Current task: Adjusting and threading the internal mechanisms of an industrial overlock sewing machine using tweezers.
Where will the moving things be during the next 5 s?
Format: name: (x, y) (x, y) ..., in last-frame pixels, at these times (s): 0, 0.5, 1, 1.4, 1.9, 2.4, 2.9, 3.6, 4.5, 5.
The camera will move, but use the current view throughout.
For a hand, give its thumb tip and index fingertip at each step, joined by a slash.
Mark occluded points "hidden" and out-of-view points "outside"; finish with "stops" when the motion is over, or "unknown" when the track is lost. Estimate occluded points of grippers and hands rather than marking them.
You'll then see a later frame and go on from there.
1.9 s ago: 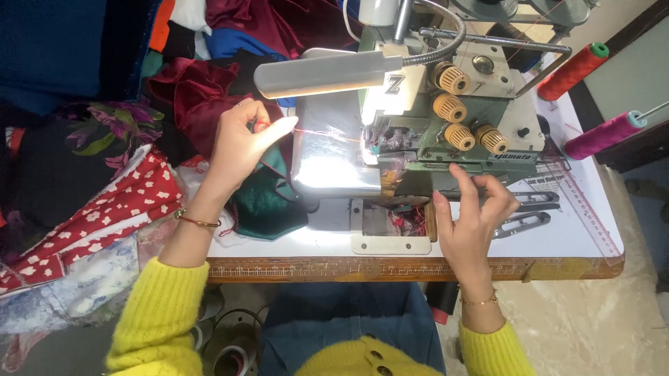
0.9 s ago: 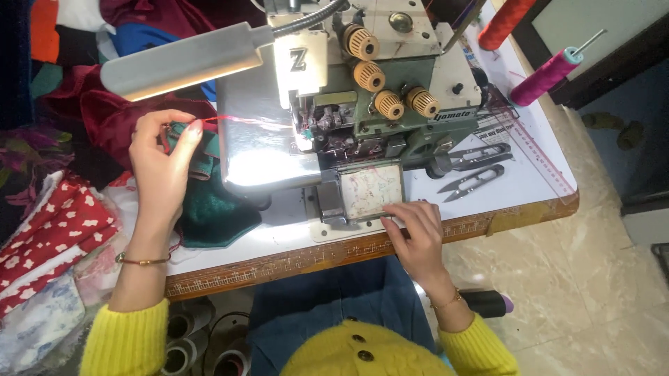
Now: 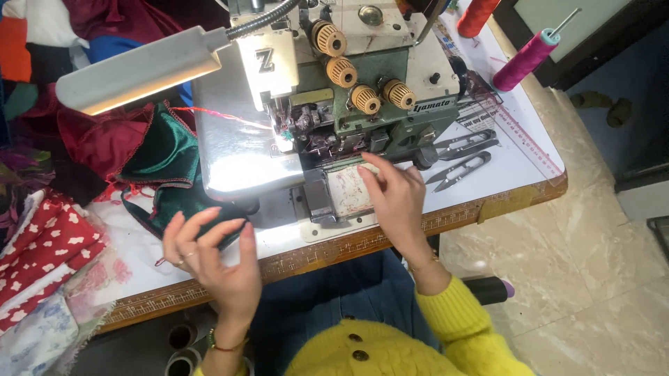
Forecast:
thin magenta looper thread: hidden (343, 150) (344, 152) (345, 153) (350, 156) (345, 222) (352, 235) (340, 253) (346, 258) (349, 261)
left hand: (243, 223)/(237, 226) (265, 235)/(263, 237) (280, 235)/(279, 238) (288, 237)/(287, 241) (292, 237)/(292, 241) (344, 231)/(348, 217) (348, 251)/(350, 248) (329, 253)/(332, 255) (292, 248)/(300, 253) (347, 270)/(344, 267)
right hand: (361, 169)/(361, 157) (343, 156)/(353, 157) (362, 166)/(364, 160) (347, 157)/(352, 153) (360, 159)/(359, 159) (350, 239)/(349, 243) (387, 306)/(378, 289) (348, 264)/(346, 261) (390, 274)/(380, 255) (352, 265)/(347, 259)

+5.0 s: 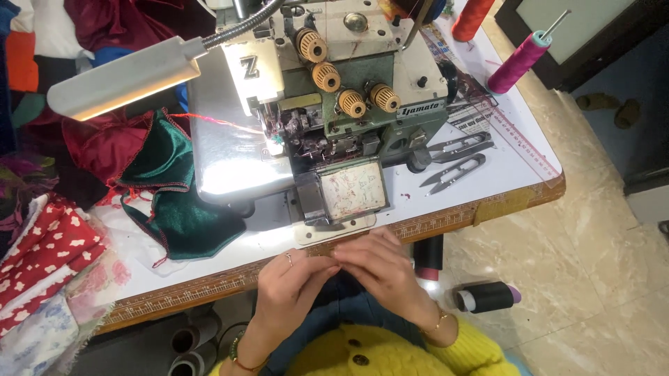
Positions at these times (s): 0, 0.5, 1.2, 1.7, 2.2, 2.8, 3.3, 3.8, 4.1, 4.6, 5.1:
metal tweezers: (465, 153) (465, 153) (465, 153) (465, 153) (465, 153) (465, 153) (465, 153) (465, 153) (465, 153) (465, 153) (449, 152)
thin magenta looper thread: (337, 259) (345, 265) (371, 237) (389, 217) (378, 215) (382, 209) hidden hidden hidden hidden hidden
left hand: (334, 268)/(331, 265) (341, 261)/(342, 263) (374, 269)/(384, 239) (381, 234)/(391, 220) (372, 218)/(362, 228) (374, 212)/(361, 233) (361, 215)/(349, 237) (356, 216)/(347, 238) (343, 217)/(334, 245) (325, 207)/(320, 242) (305, 193)/(315, 228)
right hand: (340, 263)/(334, 257) (348, 281)/(346, 277) (374, 253)/(376, 252) (388, 223)/(388, 232) (386, 219)/(382, 225) (395, 212)/(388, 227) (532, 59)/(577, 42) (509, 76)/(535, 52) (504, 112)/(518, 87) (468, 171)/(461, 159) (446, 162)/(452, 159)

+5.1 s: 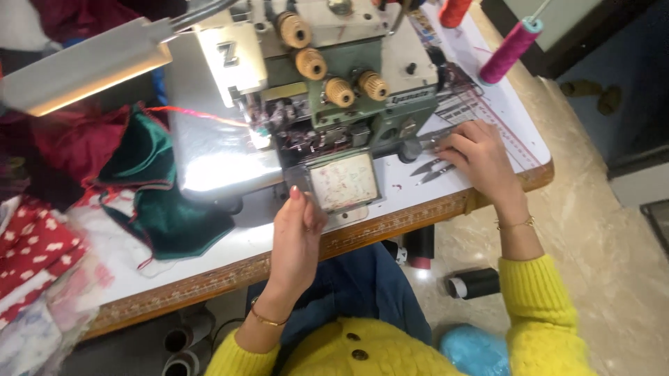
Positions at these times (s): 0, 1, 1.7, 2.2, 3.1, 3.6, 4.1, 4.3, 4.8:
metal tweezers: (439, 143) (354, 204) (354, 203) (372, 201) (405, 238) (341, 264) (352, 247) (382, 207) (368, 165)
thin magenta looper thread: hidden (314, 191) (318, 194) hidden hidden hidden hidden hidden (317, 156)
left hand: (293, 191)/(305, 227) (293, 188)/(316, 215) (301, 192)/(329, 216) (299, 198)/(318, 204) (248, 238)/(257, 232) (245, 261)/(240, 262) (248, 259)/(243, 259) (245, 253)/(238, 253) (246, 249)/(241, 245)
right hand: (436, 154)/(443, 150) (350, 210)/(340, 198) (356, 206)/(351, 204) (372, 206)/(371, 182) (380, 247)/(375, 238) (316, 270)/(316, 269) (319, 257)/(320, 257) (354, 206)/(355, 209) (344, 164)/(348, 166)

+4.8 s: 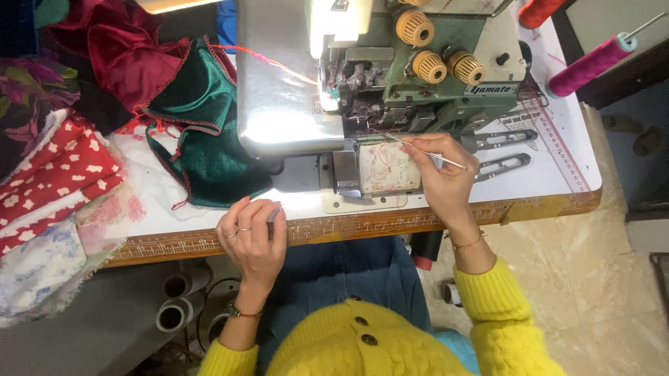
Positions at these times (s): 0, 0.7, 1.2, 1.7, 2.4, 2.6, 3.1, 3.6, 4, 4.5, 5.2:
metal tweezers: (426, 151) (419, 146) (424, 148) (424, 148) (412, 149) (411, 152) (403, 159) (399, 160) (409, 157) (407, 156) (411, 149)
thin magenta looper thread: (378, 131) (369, 124) (371, 127) (372, 125) (370, 123) (370, 123) (369, 124) (369, 123) (368, 122) (367, 121) (373, 121)
right hand: (404, 144)/(410, 148) (402, 141)/(405, 143) (403, 142)/(409, 143) (404, 142)/(408, 143) (391, 145)/(397, 144) (391, 145)/(395, 145) (380, 148)/(386, 151) (377, 151)/(382, 154) (387, 148)/(391, 149) (384, 146)/(387, 147) (387, 143)/(390, 143)

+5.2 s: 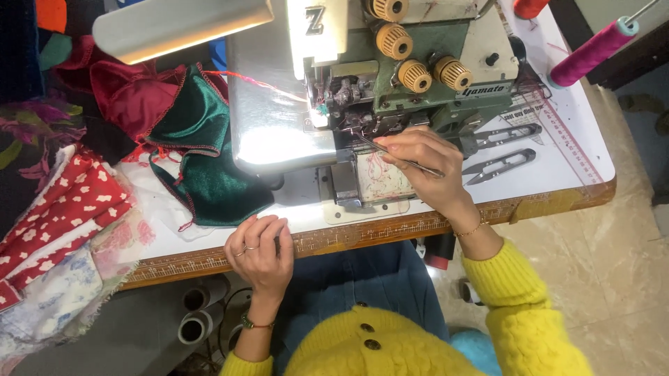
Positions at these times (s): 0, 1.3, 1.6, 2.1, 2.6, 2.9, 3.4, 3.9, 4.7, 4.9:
metal tweezers: (403, 158) (396, 157) (398, 169) (409, 178) (429, 200) (401, 204) (391, 206) (400, 178) (379, 167) (384, 167)
thin magenta looper thread: (363, 133) (351, 133) (358, 136) (361, 141) (347, 152) (346, 151) (348, 151) (348, 145) (341, 134) (343, 134)
left hand: (286, 227)/(284, 222) (285, 226)/(284, 222) (287, 226)/(284, 222) (300, 224)/(296, 216) (339, 175)/(349, 172) (325, 170)/(348, 163) (329, 171)/(352, 163) (303, 203)/(300, 185) (295, 208)/(290, 196) (296, 209)/(291, 197)
right hand: (379, 153)/(381, 153) (376, 149)/(380, 149) (373, 163)/(378, 161) (381, 168)/(381, 171) (400, 197)/(409, 193) (371, 200)/(381, 198) (366, 200)/(374, 200) (379, 162)/(382, 169) (363, 148)/(366, 157) (368, 151)/(372, 157)

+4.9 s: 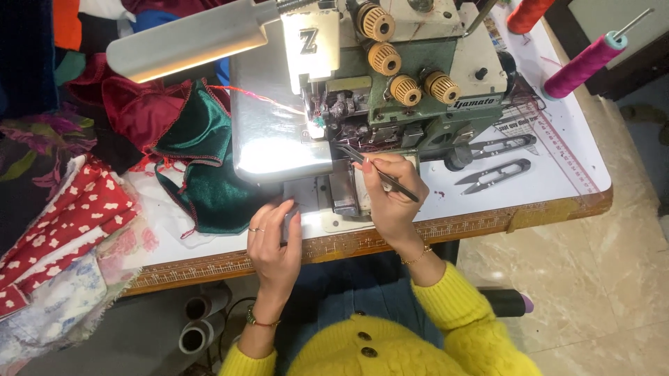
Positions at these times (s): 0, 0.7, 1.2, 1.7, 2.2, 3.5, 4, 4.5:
metal tweezers: (380, 174) (383, 149) (386, 151) (428, 187) (480, 182) hidden (531, 53) (534, 82)
thin magenta looper thread: (341, 143) (339, 134) (337, 136) (347, 154) (343, 157) (345, 163) stops
left hand: (296, 216)/(291, 204) (299, 216)/(295, 204) (300, 216)/(296, 204) (333, 187)/(335, 175) (345, 169)/(351, 174) (347, 188)/(348, 187) stops
right hand: (365, 160)/(369, 165) (359, 138)/(361, 141) (366, 137)/(368, 144) (405, 171)/(411, 181) (487, 163)/(472, 167) (509, 84)/(514, 105) (515, 41)/(509, 67) (531, 91)/(521, 83)

